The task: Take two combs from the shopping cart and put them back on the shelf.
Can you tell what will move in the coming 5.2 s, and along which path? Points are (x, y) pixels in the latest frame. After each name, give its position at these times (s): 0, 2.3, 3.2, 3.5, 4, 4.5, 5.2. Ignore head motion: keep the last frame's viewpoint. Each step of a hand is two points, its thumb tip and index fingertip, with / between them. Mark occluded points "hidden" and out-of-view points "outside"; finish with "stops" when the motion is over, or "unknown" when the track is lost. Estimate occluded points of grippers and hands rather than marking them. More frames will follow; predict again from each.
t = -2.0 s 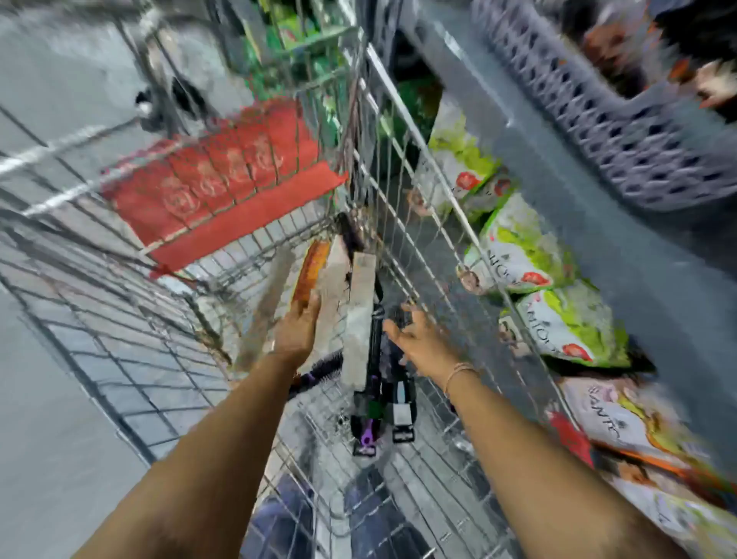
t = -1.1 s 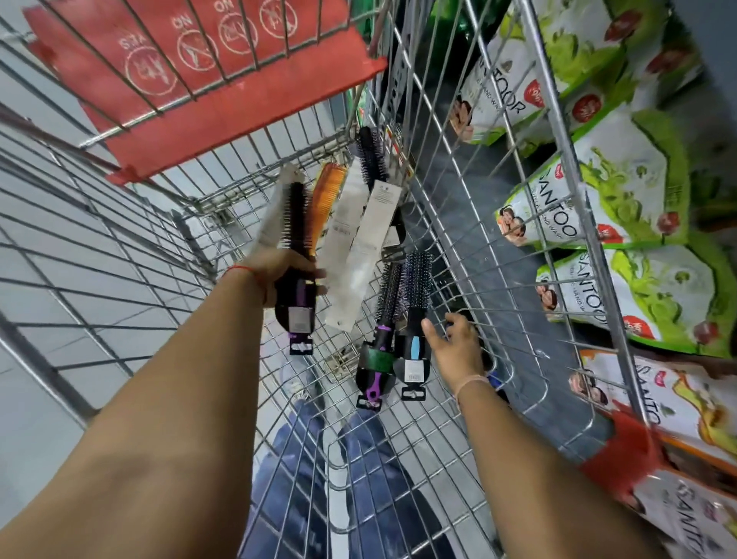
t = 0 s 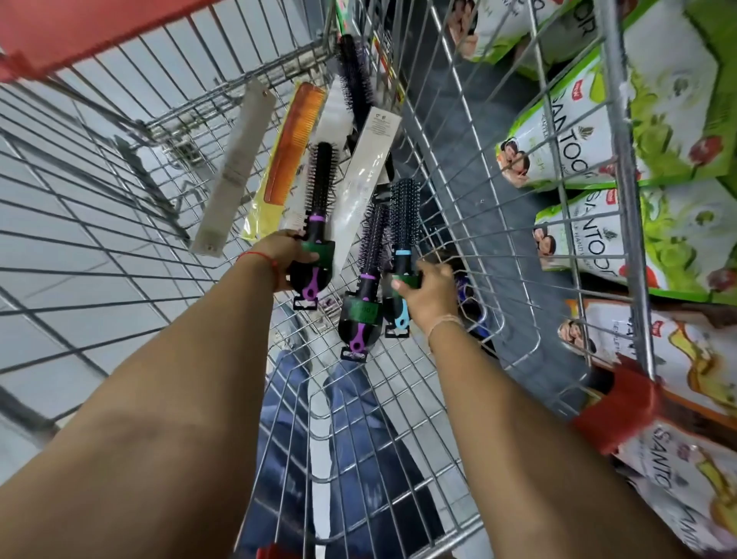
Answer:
round hairbrush with blue handle: (402, 256) outside hidden hidden hidden hidden hidden
orange comb in yellow packet: (364, 181) (364, 181) (364, 181) (364, 181) (361, 159) (230, 152) (242, 165)
orange comb in yellow packet: (332, 133) (332, 133) (332, 133) (332, 133) (332, 133) (332, 133) (305, 177)
left hand: (313, 264)/(317, 244) outside (270, 167)/(279, 193) (311, 223)/(317, 248) (360, 218)/(344, 190) (232, 189)/(235, 188) (228, 174)/(242, 186)
right hand: (396, 276)/(414, 263) outside (409, 174)/(416, 196) (359, 271)/(385, 246) (352, 264)/(380, 248) (331, 165)/(348, 165) (337, 200)/(344, 184)

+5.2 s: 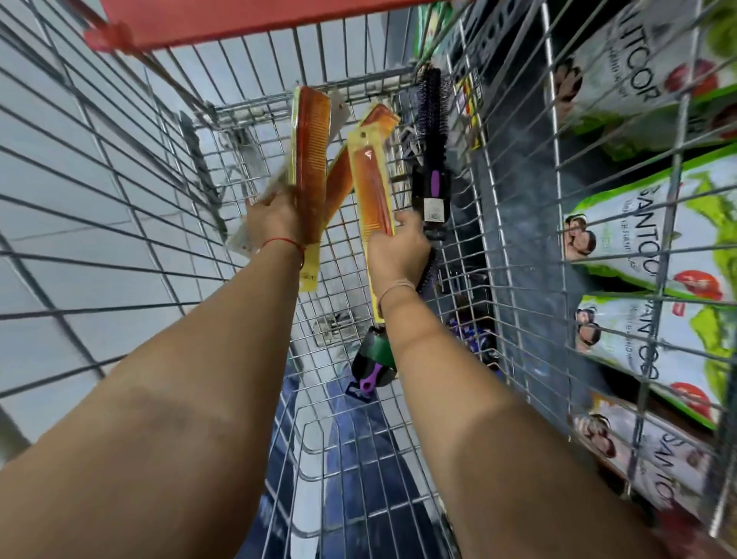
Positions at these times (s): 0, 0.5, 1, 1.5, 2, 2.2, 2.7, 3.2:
orange comb in yellow packet: (310, 184) (359, 176) hidden hidden hidden outside outside outside
orange comb in yellow packet: (372, 213) (422, 185) hidden hidden hidden hidden hidden hidden
left hand: (285, 180)/(294, 193) (352, 215)/(359, 204) outside unknown

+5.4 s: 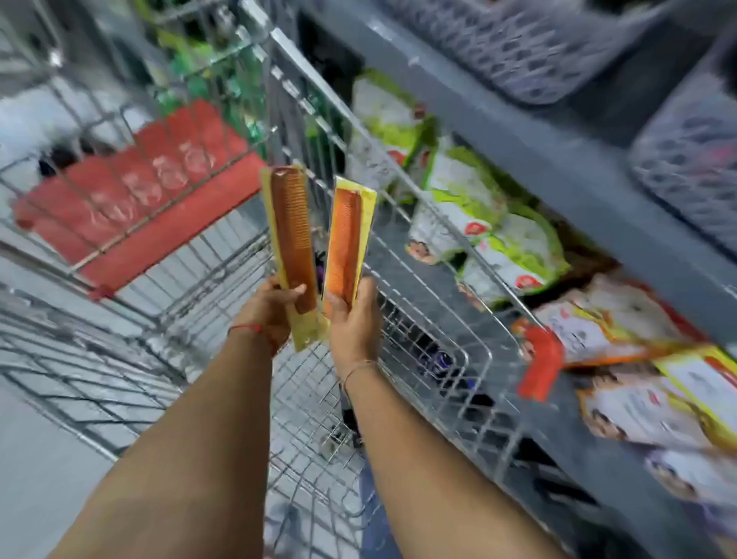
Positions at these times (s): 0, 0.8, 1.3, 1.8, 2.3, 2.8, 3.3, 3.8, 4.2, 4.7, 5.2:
round hairbrush with purple handle: (351, 421) (351, 421) (351, 421) (351, 421) (351, 421) (351, 421) (341, 369) (279, 340) (278, 340) (291, 318) (448, 154)
round hairbrush with purple handle: (311, 267) (311, 267) (311, 267) (311, 267) (311, 267) (311, 267) (311, 267) (311, 261) (332, 294) (332, 320) (542, 221)
orange comb in yellow packet: (347, 251) hidden outside outside stops
orange comb in yellow packet: (293, 254) hidden outside outside stops

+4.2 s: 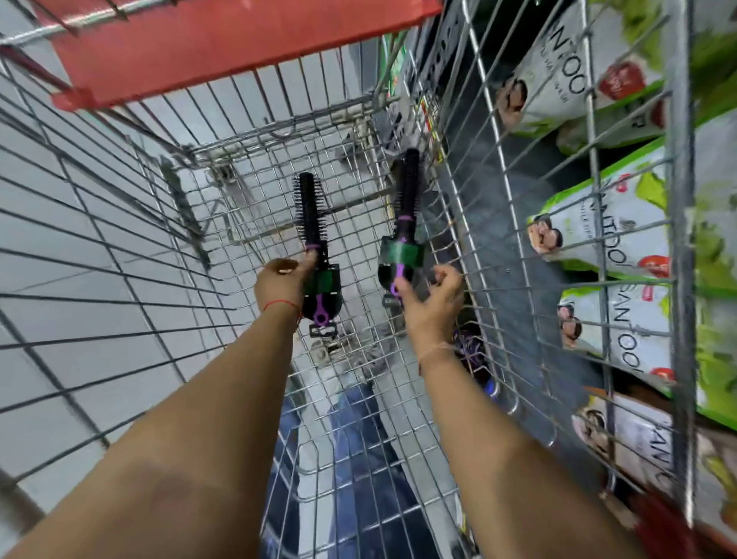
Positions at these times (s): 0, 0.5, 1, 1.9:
round hairbrush with purple handle: (313, 256) (339, 243) outside hidden
round hairbrush with purple handle: (404, 227) (387, 255) outside outside
left hand: (316, 250)/(304, 262) (345, 279)/(351, 264) (679, 311)/outside unknown
right hand: (395, 282)/(430, 270) (397, 312)/(407, 282) outside unknown

